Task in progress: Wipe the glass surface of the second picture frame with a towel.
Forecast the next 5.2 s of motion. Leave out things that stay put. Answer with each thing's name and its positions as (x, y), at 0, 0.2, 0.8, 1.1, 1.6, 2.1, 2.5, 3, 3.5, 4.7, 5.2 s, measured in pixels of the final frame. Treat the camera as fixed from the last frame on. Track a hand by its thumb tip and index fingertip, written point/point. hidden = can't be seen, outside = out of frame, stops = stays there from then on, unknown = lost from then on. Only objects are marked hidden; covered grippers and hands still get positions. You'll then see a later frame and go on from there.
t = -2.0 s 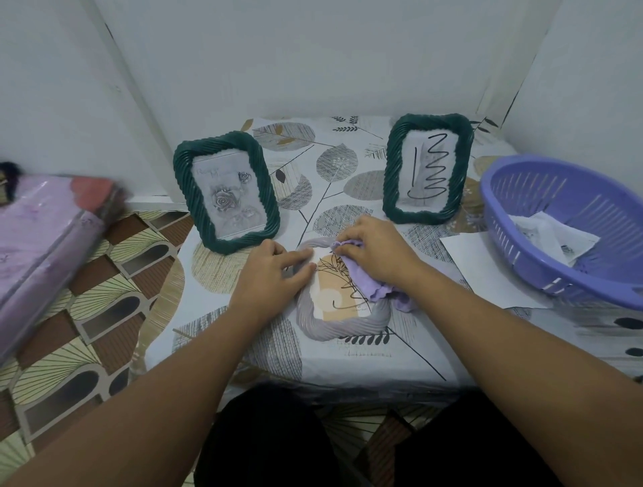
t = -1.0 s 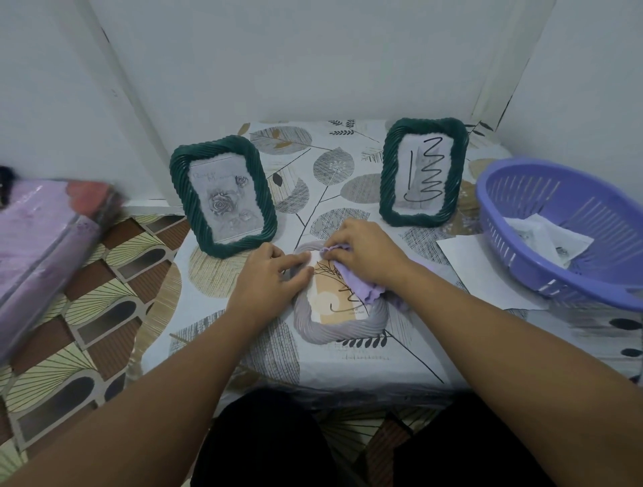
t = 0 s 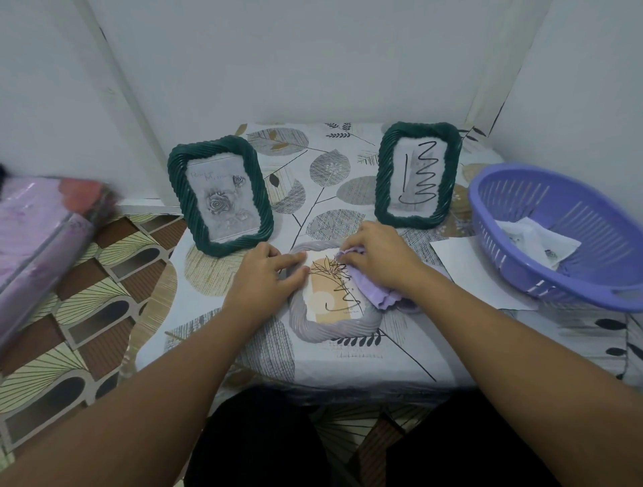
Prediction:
lilac towel: (376, 289) (369, 289) (370, 292) (372, 294) (390, 288) (384, 301) (379, 302) (388, 310) (390, 300) (394, 323) (388, 317)
right hand: (335, 252)/(337, 251) (333, 246)/(335, 246) (329, 251)/(330, 250) (328, 256)/(330, 253) (359, 238)/(358, 234) (343, 258)/(344, 254) (334, 261)/(336, 258) (336, 276)/(337, 272) (347, 251)/(349, 250) (340, 288)/(339, 285) (336, 281)/(335, 277)

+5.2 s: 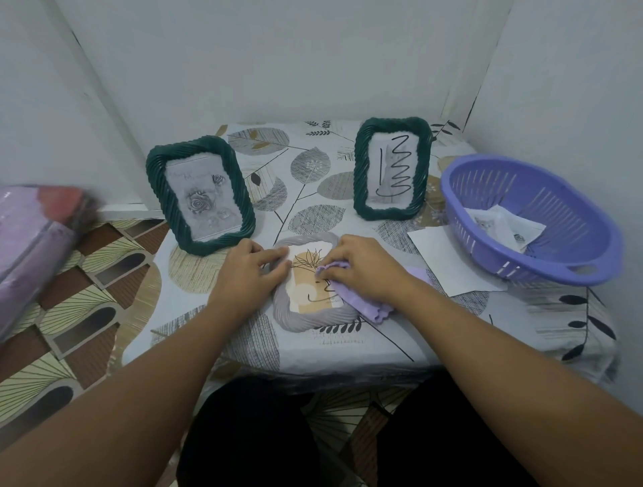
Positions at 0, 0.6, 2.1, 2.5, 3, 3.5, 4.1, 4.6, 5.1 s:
lilac towel: (368, 304) (369, 310) (379, 314) stops
right hand: (317, 273)/(316, 269) (313, 281)/(311, 279) (322, 292)/(321, 288) (323, 286)/(322, 281) (328, 287)/(326, 284) (328, 289)/(330, 285) (329, 297)/(328, 294) (321, 291)/(320, 285) (325, 299)/(323, 293)

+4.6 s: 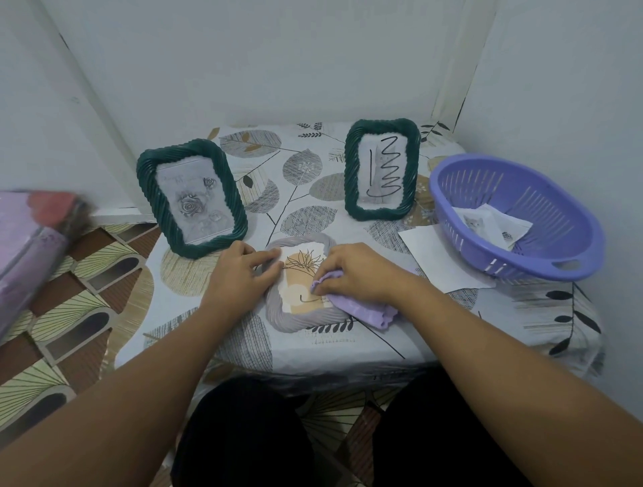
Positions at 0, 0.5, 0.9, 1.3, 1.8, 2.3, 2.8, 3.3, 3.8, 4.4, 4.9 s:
lilac towel: (368, 310) (373, 311) (373, 310) (369, 307) (359, 309) (366, 312) (355, 308) (349, 311) (355, 306) (348, 282) (374, 310)
right hand: (313, 291)/(312, 286) (317, 299)/(315, 294) (316, 299)/(314, 293) (315, 298)/(311, 292) (304, 291)/(304, 285) (310, 303)/(306, 298) (302, 295)/(301, 289) (293, 297)/(293, 292) (304, 304)/(302, 301) (306, 244)/(313, 248) (329, 273)/(333, 277)

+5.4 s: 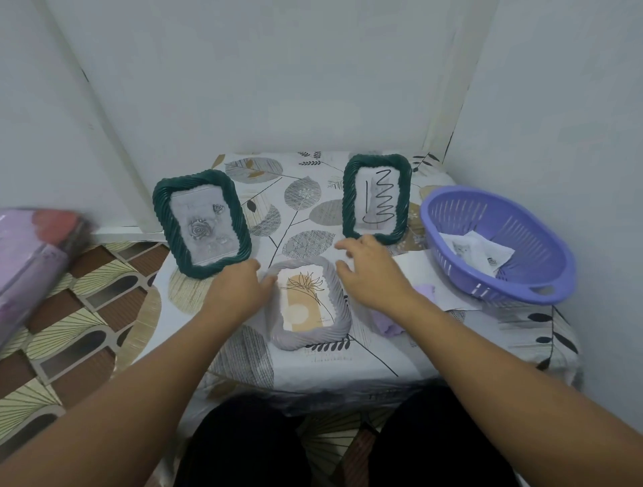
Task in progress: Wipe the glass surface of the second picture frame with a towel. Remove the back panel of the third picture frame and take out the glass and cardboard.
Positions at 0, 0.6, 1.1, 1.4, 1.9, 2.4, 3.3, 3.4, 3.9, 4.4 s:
gray picture frame with flower print: (306, 301) (309, 302) (310, 273) (313, 253) (305, 212) (296, 203) stops
left hand: (273, 269)/(258, 267) (279, 276)/(275, 287) (285, 233)/(302, 246) (283, 208)/(303, 220) (268, 166)/(295, 192) (263, 168)/(278, 185) (259, 193)/(255, 190) (261, 190)/(251, 178) (319, 172)/(321, 173) (359, 181)/(350, 179)
right hand: (336, 260)/(338, 242) (328, 265)/(325, 281) (358, 216)/(320, 253) (367, 191)/(322, 231) (349, 165)/(319, 192) (326, 159)/(313, 185) (339, 185)/(323, 208) (342, 188)/(327, 212) (390, 176)/(381, 184) (414, 154)/(406, 174)

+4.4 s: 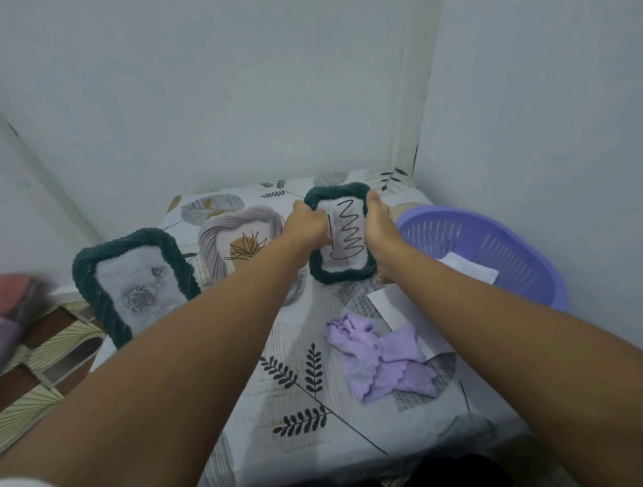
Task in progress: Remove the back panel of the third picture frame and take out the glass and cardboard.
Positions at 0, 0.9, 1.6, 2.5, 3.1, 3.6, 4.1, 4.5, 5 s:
green picture frame with scribbled glass: (343, 233) (290, 293) (246, 335) (255, 374) (270, 378) stops
brown cardboard back panel: hidden hidden hidden (255, 374) (269, 376) stops
left hand: (318, 218)/(310, 214) (241, 262)/(250, 263) (229, 267)/(227, 301) (205, 330)/(205, 357) (224, 340)/(218, 346) (225, 338)/(221, 353) (215, 344)/(220, 353) stops
right hand: (371, 184)/(370, 200) (329, 259)/(306, 272) (250, 298)/(242, 297) (252, 356)/(278, 305) (281, 328)/(296, 310) (282, 323)/(292, 327) (280, 323)/(292, 327) (283, 324)/(292, 328) (292, 322)/(293, 328)

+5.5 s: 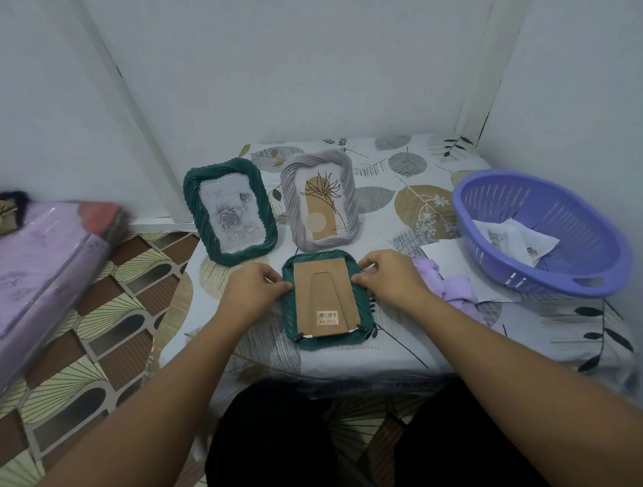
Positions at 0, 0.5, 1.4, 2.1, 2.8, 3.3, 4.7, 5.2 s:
green picture frame with scribbled glass: (327, 299) (325, 296) (325, 297) (326, 296) (326, 297) (318, 298) (317, 298) (320, 317)
brown cardboard back panel: (325, 297) (325, 295) (324, 294) (325, 295) (326, 294) (318, 296) (313, 295) (312, 279)
left hand: (289, 281)/(282, 286) (309, 334)/(298, 317) (309, 350)/(307, 330) (309, 349)/(307, 333) (283, 277)/(277, 283) (279, 288)/(278, 288) (279, 286)/(277, 289) (278, 256)/(282, 277)
right hand: (351, 278)/(356, 270) (353, 318)/(355, 307) (361, 343)/(355, 321) (362, 341)/(352, 323) (348, 273)/(358, 269) (332, 283)/(343, 265) (293, 295)/(311, 282) (295, 266)/(315, 267)

